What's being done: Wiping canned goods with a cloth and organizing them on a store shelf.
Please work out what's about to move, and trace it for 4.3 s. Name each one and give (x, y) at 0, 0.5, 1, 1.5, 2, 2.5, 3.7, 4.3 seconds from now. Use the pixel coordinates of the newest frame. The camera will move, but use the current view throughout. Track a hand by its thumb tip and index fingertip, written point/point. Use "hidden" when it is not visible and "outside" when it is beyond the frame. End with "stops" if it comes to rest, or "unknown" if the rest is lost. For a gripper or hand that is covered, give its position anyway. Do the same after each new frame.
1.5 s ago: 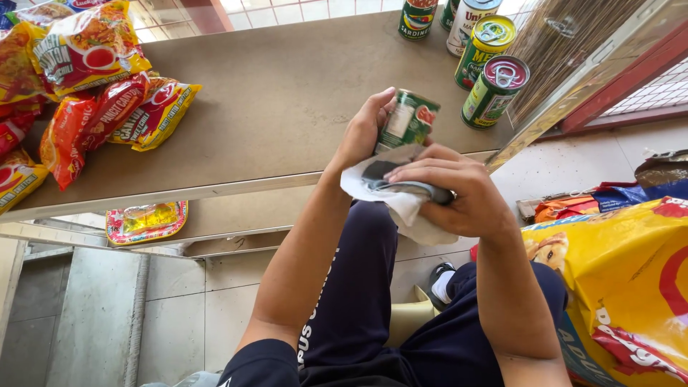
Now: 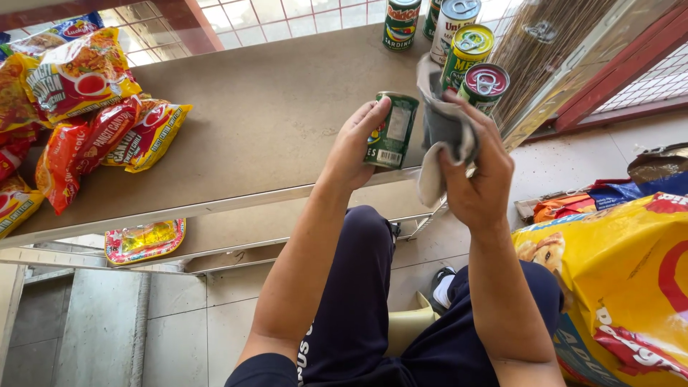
green Gold Cup sardine can: (390, 131) (381, 137) (381, 100) (372, 113) (381, 119) (365, 124) (385, 153) (396, 151)
gray and white cloth: (443, 134) (416, 147) (380, 157) (392, 160) (415, 170) (405, 163) (423, 155) (449, 197)
left hand: (381, 103)/(393, 108) (384, 104)/(399, 106) (382, 108)/(405, 112) (369, 98)/(377, 103) (373, 94)/(397, 103) (362, 90)/(390, 105) (423, 187)/(425, 139) (412, 187)/(429, 132)
right hand: (438, 142)/(440, 112) (414, 158)/(416, 120) (395, 173)/(380, 161) (411, 181)/(387, 140) (404, 188)/(406, 148) (393, 187)/(396, 139) (398, 172)/(412, 130) (440, 208)/(426, 181)

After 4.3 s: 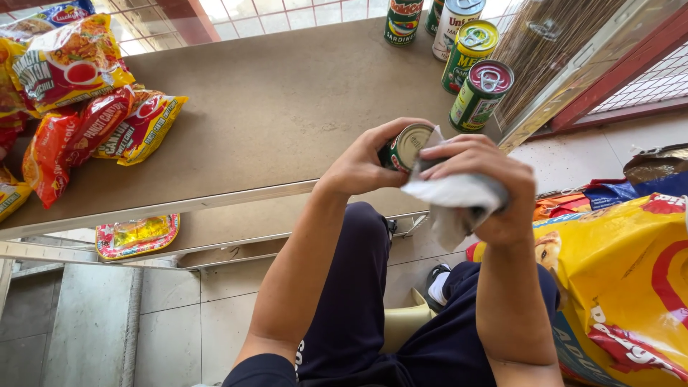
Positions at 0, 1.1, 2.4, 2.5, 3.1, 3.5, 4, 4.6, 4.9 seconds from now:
green Gold Cup sardine can: (406, 149) (386, 118) (433, 81) (437, 60) (445, 30) stops
gray and white cloth: (454, 196) (418, 164) (564, 206) (578, 213) (576, 204) (556, 202) (550, 194) stops
left hand: (414, 185)/(432, 129) (366, 92)/(397, 105) (445, 84)/(424, 50) (447, 70)/(414, 30) (428, 50)/outside outside unknown
right hand: (446, 207)/(430, 179) (419, 185)/(409, 156) (554, 197)/(559, 171) (567, 203)/(573, 180) (568, 196)/(569, 173) (553, 194)/(549, 171) (555, 195)/(538, 164) (556, 194)/(538, 162) (553, 199)/(536, 164)

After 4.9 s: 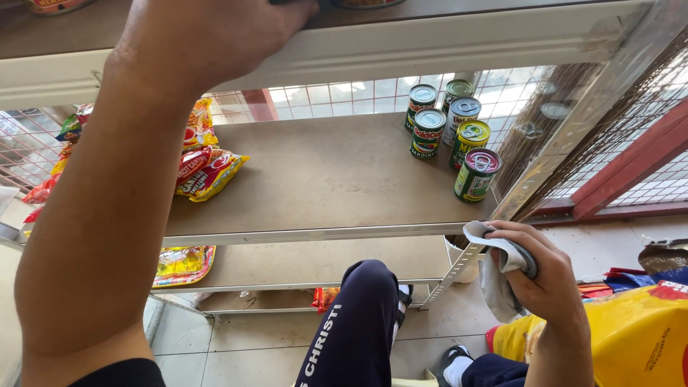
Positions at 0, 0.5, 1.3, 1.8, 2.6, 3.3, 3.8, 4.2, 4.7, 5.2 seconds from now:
green Young's Town sardine can: hidden (342, 138) (419, 216) (398, 177) (402, 209) (404, 198) (404, 207) (405, 211) (407, 204) (409, 197)
gray and white cloth: (500, 266) (510, 268) (500, 235) (395, 219) (420, 215) (415, 238) (424, 244) (442, 235) (399, 219) (395, 235)
left hand: (374, 65)/(377, 49) (425, 189)/(385, 88) (419, 200)/(432, 195) (404, 193)/(417, 180) (402, 192)/(412, 179) (398, 179)/(414, 178) (400, 186)/(415, 188) (403, 187)/(418, 189) (396, 192)/(412, 186) (396, 188)/(412, 187)
right hand: (507, 270)/(490, 238) (509, 264)/(505, 242) (519, 246)/(515, 237) (383, 252)/(380, 218) (414, 237)/(419, 197) (418, 236)/(409, 218) (417, 244)/(425, 214) (439, 242)/(454, 209) (395, 242)/(395, 206) (402, 240)/(393, 222)

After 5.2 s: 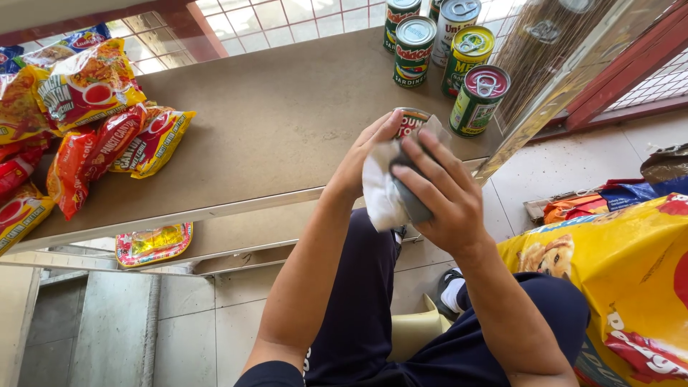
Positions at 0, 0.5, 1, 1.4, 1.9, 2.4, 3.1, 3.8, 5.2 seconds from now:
green Young's Town sardine can: (410, 126) (403, 144) (403, 144) (403, 150) (394, 153) (392, 152) (389, 151) (389, 142) (391, 141)
gray and white cloth: (398, 181) (419, 201) (445, 183) (440, 188) (436, 172) (393, 167) (412, 170) (417, 174) (428, 146)
left hand: (392, 117)/(412, 112) (396, 113)/(421, 113) (389, 109)/(413, 123) (394, 116)/(408, 122) (390, 112)/(406, 122) (394, 116)/(406, 126) (391, 111)/(404, 124) (375, 102)/(390, 113) (383, 120)/(403, 112)
right hand: (408, 185)/(394, 165) (413, 201)/(412, 170) (427, 197)/(451, 150) (408, 198)/(433, 161) (408, 192)/(438, 142) (390, 199)/(380, 155) (387, 195)/(391, 160) (389, 205)/(416, 152) (397, 175)/(425, 125)

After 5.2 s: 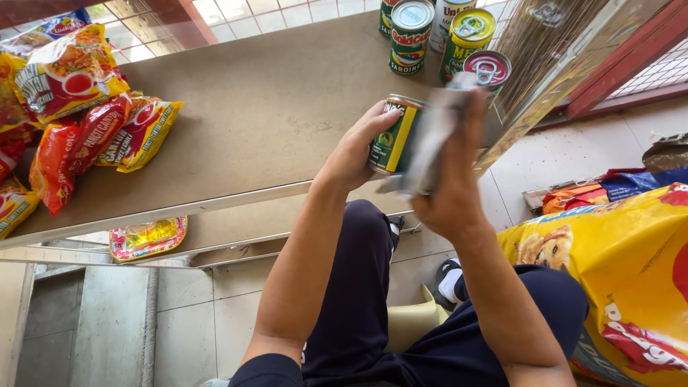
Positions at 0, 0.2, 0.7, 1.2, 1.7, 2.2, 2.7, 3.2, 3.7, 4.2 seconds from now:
green Young's Town sardine can: (394, 135) (395, 121) (396, 130) (399, 132) (397, 122) (397, 132) (399, 135) (400, 137) (395, 124) (410, 133)
gray and white cloth: (433, 142) (410, 179) (431, 162) (418, 156) (405, 171) (452, 164) (399, 150) (429, 180) (414, 159) (450, 161)
left hand: (387, 114)/(408, 106) (387, 111)/(403, 100) (391, 112)/(409, 101) (380, 114)/(406, 113) (383, 108)/(408, 115) (380, 104)/(407, 113) (387, 108)/(402, 107) (391, 112)/(406, 101) (388, 115)/(406, 100) (405, 119)/(421, 111)
right hand: (400, 171)/(431, 120) (409, 183)/(411, 155) (412, 196)/(437, 143) (389, 186)/(409, 137) (405, 198)/(401, 157) (419, 186)/(460, 141) (389, 191)/(393, 145) (417, 176)/(429, 152) (421, 170)/(406, 133) (446, 154)/(470, 136)

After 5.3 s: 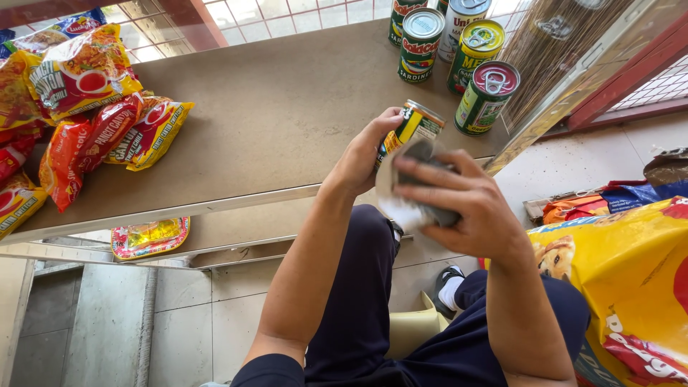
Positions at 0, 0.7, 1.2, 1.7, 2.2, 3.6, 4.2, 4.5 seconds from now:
gray and white cloth: (411, 188) (423, 176) (422, 212) (430, 207) (433, 187) (430, 162) (414, 191) (456, 170)
left hand: (400, 121)/(418, 116) (394, 124)/(415, 111) (402, 126)/(413, 112) (391, 120)/(413, 112) (398, 122)/(414, 114) (407, 127)/(416, 107) (398, 118)/(411, 104) (407, 122)/(424, 112)
right hand: (417, 212)/(403, 187) (424, 207)/(410, 185) (422, 220)/(405, 209) (421, 210)/(412, 197) (422, 186)/(423, 171) (435, 180)/(418, 164) (424, 192)/(399, 181) (449, 167)/(445, 148)

